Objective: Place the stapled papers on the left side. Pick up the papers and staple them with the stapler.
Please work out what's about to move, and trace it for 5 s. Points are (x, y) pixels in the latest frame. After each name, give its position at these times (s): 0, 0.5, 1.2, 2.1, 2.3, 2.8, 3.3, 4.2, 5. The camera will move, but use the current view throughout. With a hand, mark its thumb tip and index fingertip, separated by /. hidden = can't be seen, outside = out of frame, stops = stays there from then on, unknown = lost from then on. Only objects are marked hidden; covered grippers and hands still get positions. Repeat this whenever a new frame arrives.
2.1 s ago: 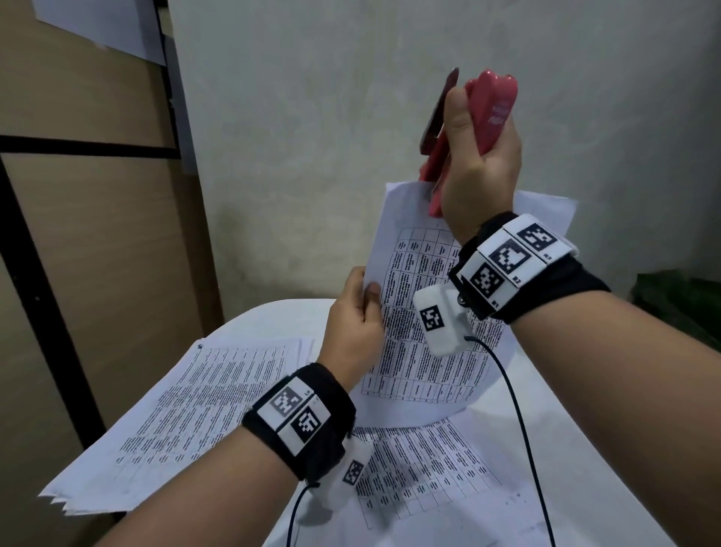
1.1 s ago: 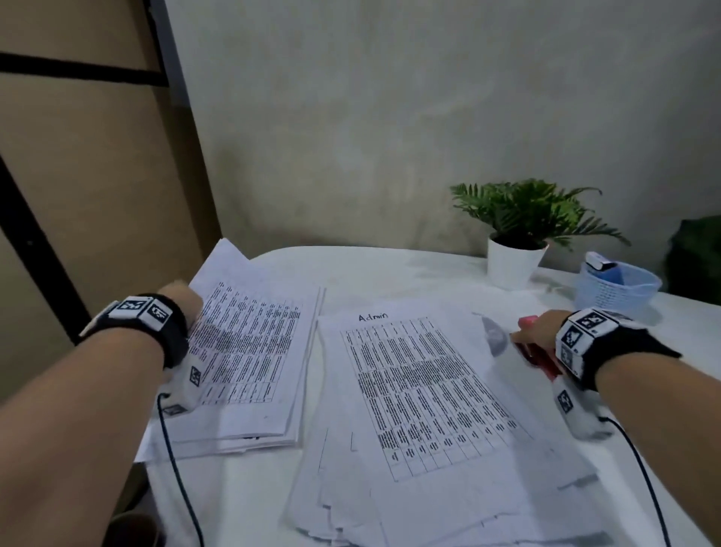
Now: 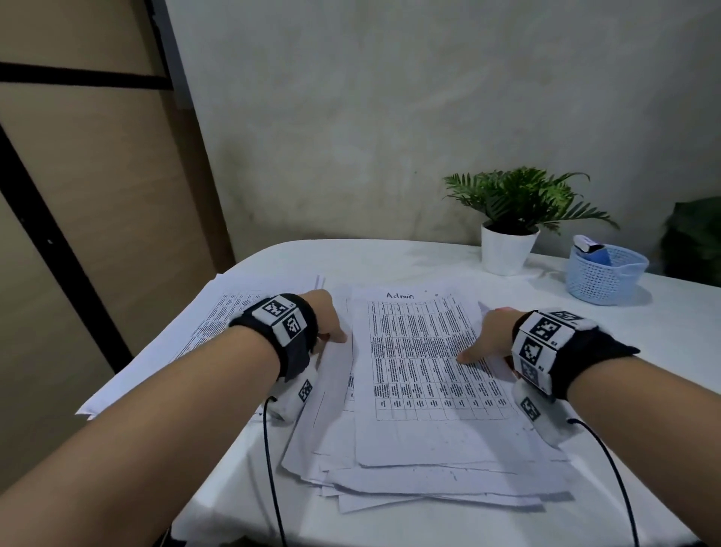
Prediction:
red stapler: hidden hidden (542, 317) (542, 317) (542, 317) (542, 317) (542, 317) (515, 310) outside
printed sheets headed "Admin": (426, 363) (421, 362) (417, 237) (450, 218) (463, 216) (480, 207) (454, 201) (430, 179) (429, 121)
left hand: (346, 339)/(330, 331) (342, 334)/(335, 320) (347, 216)/(340, 210) (357, 192)/(346, 168) (368, 176)/(335, 119) (369, 136)/(358, 132) (359, 176)/(346, 174) (355, 180)/(355, 177) (379, 175)/(389, 177)
right hand: (452, 358)/(496, 357) (446, 345)/(486, 344) (471, 229)/(491, 214) (517, 182)/(527, 180) (541, 194)/(547, 175) (551, 185)/(570, 174) (512, 184)/(519, 177) (499, 284)/(510, 293) outside

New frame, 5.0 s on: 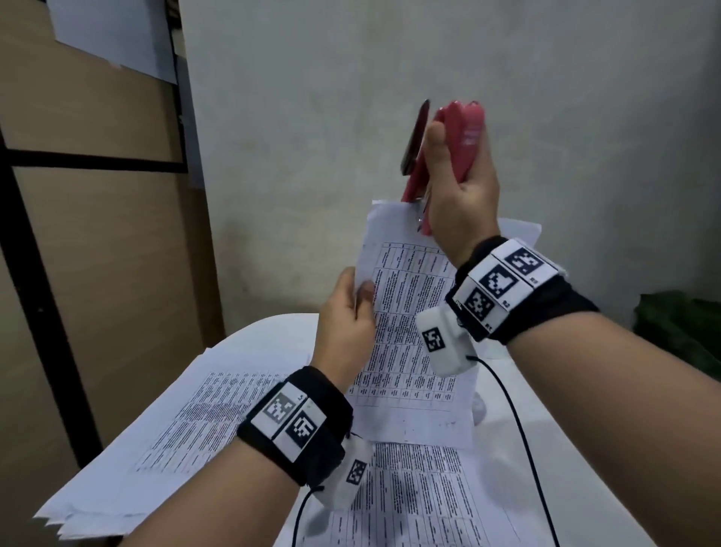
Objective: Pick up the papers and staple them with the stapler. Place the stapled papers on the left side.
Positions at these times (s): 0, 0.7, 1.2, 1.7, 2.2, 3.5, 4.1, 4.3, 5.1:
red stapler: (446, 160) (409, 177) (489, 258) (500, 414) hidden (534, 438) stops
printed sheets headed "Admin": (419, 321) (401, 329) (304, 327) (236, 407) (194, 417) stops
printed sheets headed "H.R": (411, 496) (411, 496) (411, 496) (411, 496) (411, 496) (420, 393) (418, 295) (417, 331) (419, 309)
left hand: (373, 276)/(382, 280) (371, 293)/(376, 293) (257, 262)/(260, 256) (201, 353)/(200, 353) (302, 381)/(293, 388) (344, 334)/(352, 318) (343, 270)/(315, 242) (348, 283)/(329, 263) (342, 277)/(344, 275)
right hand: (431, 123)/(434, 116) (407, 134)/(397, 170) (484, 209)/(477, 243) (494, 383)/(499, 393) (435, 397)/(477, 376) (461, 337)/(474, 328) (466, 254)/(479, 250) (458, 274)/(482, 266) (470, 250)/(474, 259)

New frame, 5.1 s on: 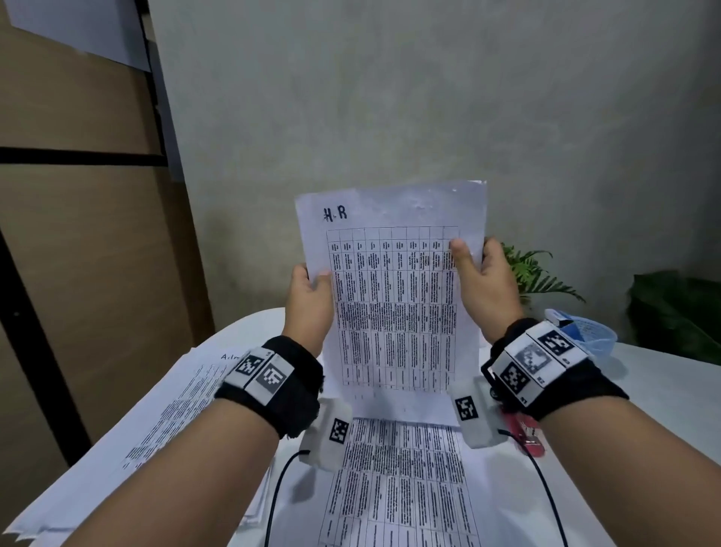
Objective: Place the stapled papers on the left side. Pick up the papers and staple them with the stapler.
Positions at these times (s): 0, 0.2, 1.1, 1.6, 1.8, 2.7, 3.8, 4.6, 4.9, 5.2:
red stapler: (523, 431) (523, 431) (491, 187) (350, 109) (336, 119) (435, 335) (455, 406) (453, 405) (457, 396) (476, 337)
printed sheets headed "H.R": (394, 302) (391, 304) (389, 302) (398, 335) (389, 345) (208, 403) (165, 430) stops
set of printed sheets: (400, 485) (400, 485) (400, 485) (400, 485) (400, 485) (400, 485) (392, 479) (398, 485) (390, 444) (397, 363)
left hand: (323, 269)/(325, 267) (321, 266)/(322, 267) (326, 255)/(337, 259) (342, 265)/(352, 274) (338, 267)/(350, 273) (166, 327)/(167, 331) (327, 416)/(311, 411) (326, 423)/(327, 387) (329, 397)/(327, 370) (323, 337)/(328, 319)
right hand: (454, 235)/(460, 245) (442, 328)/(472, 300) (487, 157)/(498, 147) (373, 83)/(369, 113) (371, 87)/(367, 124) (401, 322)/(418, 334) (439, 430)/(458, 418) (434, 431)/(457, 419) (426, 407)/(452, 408) (446, 322)/(449, 317)

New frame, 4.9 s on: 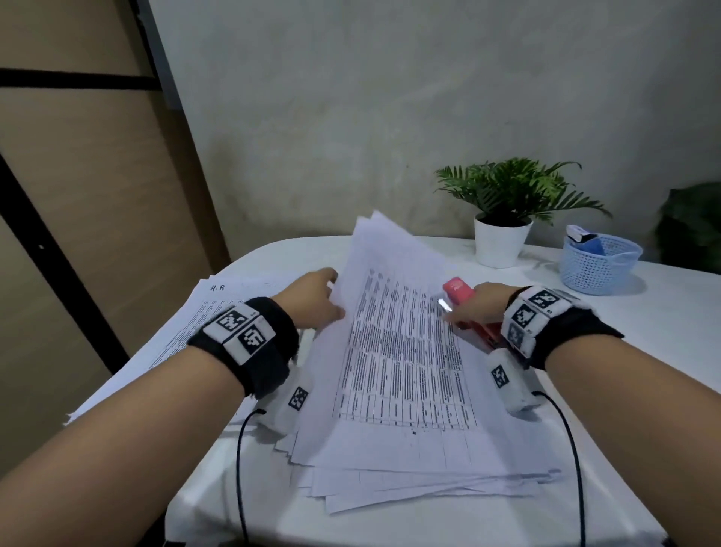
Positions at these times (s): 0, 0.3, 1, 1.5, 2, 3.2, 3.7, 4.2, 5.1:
red stapler: (470, 309) (494, 241) (496, 208) (510, 197) outside (470, 35) (485, 302) (467, 317) (464, 317)
set of printed sheets: (403, 347) (407, 255) (387, 213) (408, 205) (381, 187) (316, 215) (231, 327) (207, 333) (207, 333)
set of printed sheets: hidden (401, 381) (401, 381) (401, 381) (401, 381) (401, 381) (401, 381) (401, 381) (405, 356)
left hand: (344, 310)/(341, 287) (335, 250)/(340, 231) (325, 190)/(316, 176) (342, 191)/(343, 183) (343, 184)/(341, 185) (263, 175)/(270, 167) (198, 286)/(199, 291) (310, 312)/(296, 326) (361, 325)/(351, 308)
right hand: (439, 319)/(465, 321) (463, 230)/(465, 226) (461, 204)/(460, 190) (484, 169)/(481, 168) outside outside/(443, 24) (459, 310)/(475, 316) (466, 350)/(477, 340) (460, 342)/(472, 341)

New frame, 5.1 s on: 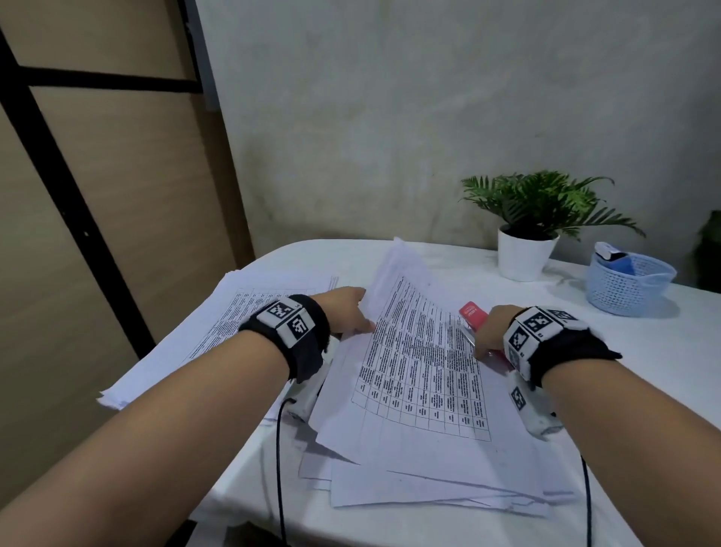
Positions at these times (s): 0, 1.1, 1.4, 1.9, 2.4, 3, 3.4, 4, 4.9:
red stapler: (481, 327) (504, 314) (503, 298) (502, 183) (509, 222) (565, 122) (450, 14) (406, 62) (457, 38)
set of printed sheets: (419, 361) (440, 351) (425, 322) (403, 201) (414, 230) (411, 219) (394, 216) (380, 222) (347, 250)
left hand: (377, 328)/(368, 311) (357, 330)/(343, 328) (365, 272)/(368, 265) (356, 190)/(339, 169) (362, 196)/(352, 184) (358, 189)/(360, 184) (359, 195)/(361, 187) (356, 207)/(363, 199) (331, 180)/(336, 168)
right hand: (476, 352)/(487, 352) (481, 325)/(492, 323) (472, 306)/(484, 303) (457, 183)/(476, 165) (465, 217)/(482, 194) (525, 87)/(545, 109) outside (376, 27)/(379, 69) outside/(427, 21)

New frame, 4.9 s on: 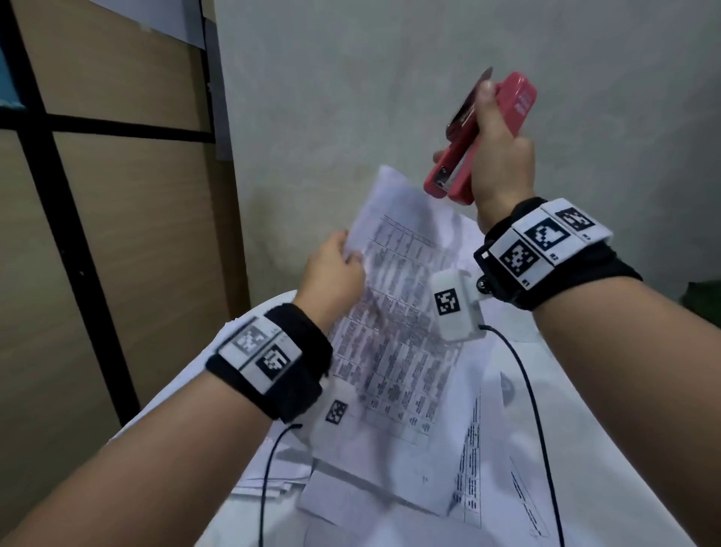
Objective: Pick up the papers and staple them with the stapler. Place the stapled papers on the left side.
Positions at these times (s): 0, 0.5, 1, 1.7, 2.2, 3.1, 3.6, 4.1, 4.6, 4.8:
red stapler: (482, 140) (483, 301) (506, 397) (500, 402) (498, 402) (537, 316) (554, 237) (549, 277) (580, 254) (568, 256)
set of printed sheets: (400, 338) (238, 374) (252, 394) stops
set of printed sheets: (451, 496) (451, 496) (451, 496) (448, 451) (454, 456) (472, 363) (479, 295) (493, 311) (507, 320) (493, 319)
left hand: (354, 246)/(358, 234) (218, 302)/(220, 304) (276, 331)/(262, 326) (372, 392)/(362, 387) (383, 353)/(379, 373) (378, 278)/(370, 247) (364, 226)/(352, 197) (367, 254)/(379, 257) (362, 251)/(374, 255) (358, 252)/(373, 253)
right hand: (477, 83)/(455, 123) (451, 270)/(458, 300) (472, 411)/(503, 414) (503, 434)/(509, 418) (494, 432)/(505, 413) (505, 321)/(507, 308) (504, 238)/(518, 221) (510, 263)/(522, 253) (545, 243)/(548, 235) (534, 248)/(538, 236)

